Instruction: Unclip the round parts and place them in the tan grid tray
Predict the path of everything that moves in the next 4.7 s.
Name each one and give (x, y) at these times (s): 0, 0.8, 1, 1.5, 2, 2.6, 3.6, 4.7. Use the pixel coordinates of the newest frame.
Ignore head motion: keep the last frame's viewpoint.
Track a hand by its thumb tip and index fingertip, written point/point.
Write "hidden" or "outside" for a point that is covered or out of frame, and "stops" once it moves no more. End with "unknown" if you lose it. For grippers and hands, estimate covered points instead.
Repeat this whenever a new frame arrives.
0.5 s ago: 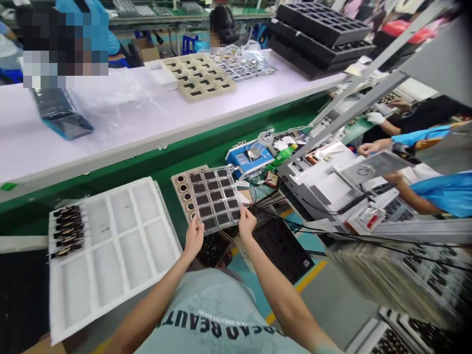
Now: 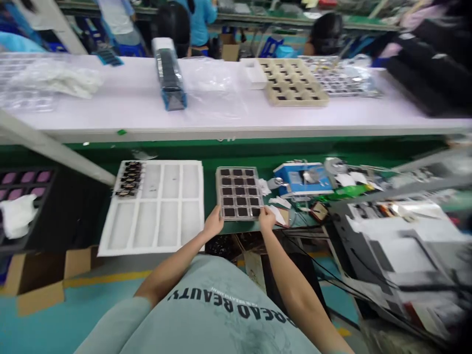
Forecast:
bunch of round parts with black binder clips: (127, 193) (129, 191) (134, 187) (235, 216) (272, 230) (269, 225) (252, 236) (259, 265)
left hand: (225, 218)/(224, 208) (129, 194)/(132, 191) (131, 191)/(131, 190) (236, 214)/(234, 215) (277, 235)/(266, 218) (272, 230)/(264, 220) (253, 244)/(246, 226) (260, 271)/(258, 247)
right hand: (263, 211)/(263, 208) (267, 234)/(270, 233) (258, 240)/(260, 238) (243, 217)/(231, 221) (281, 239)/(274, 248) (263, 253)/(263, 243) (259, 243)/(256, 242) (281, 253)/(273, 252)

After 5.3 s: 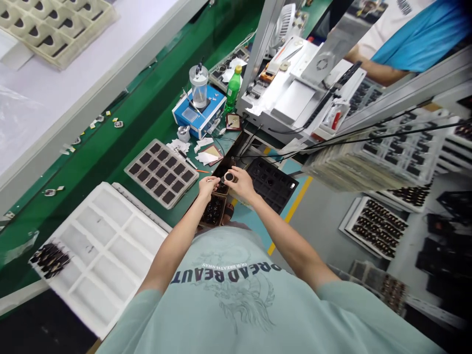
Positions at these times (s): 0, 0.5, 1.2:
bunch of round parts with black binder clips: (226, 181) (249, 172) (173, 204)
right hand: (226, 181)/(226, 172) (249, 172)/(245, 169) (175, 202)/(173, 203)

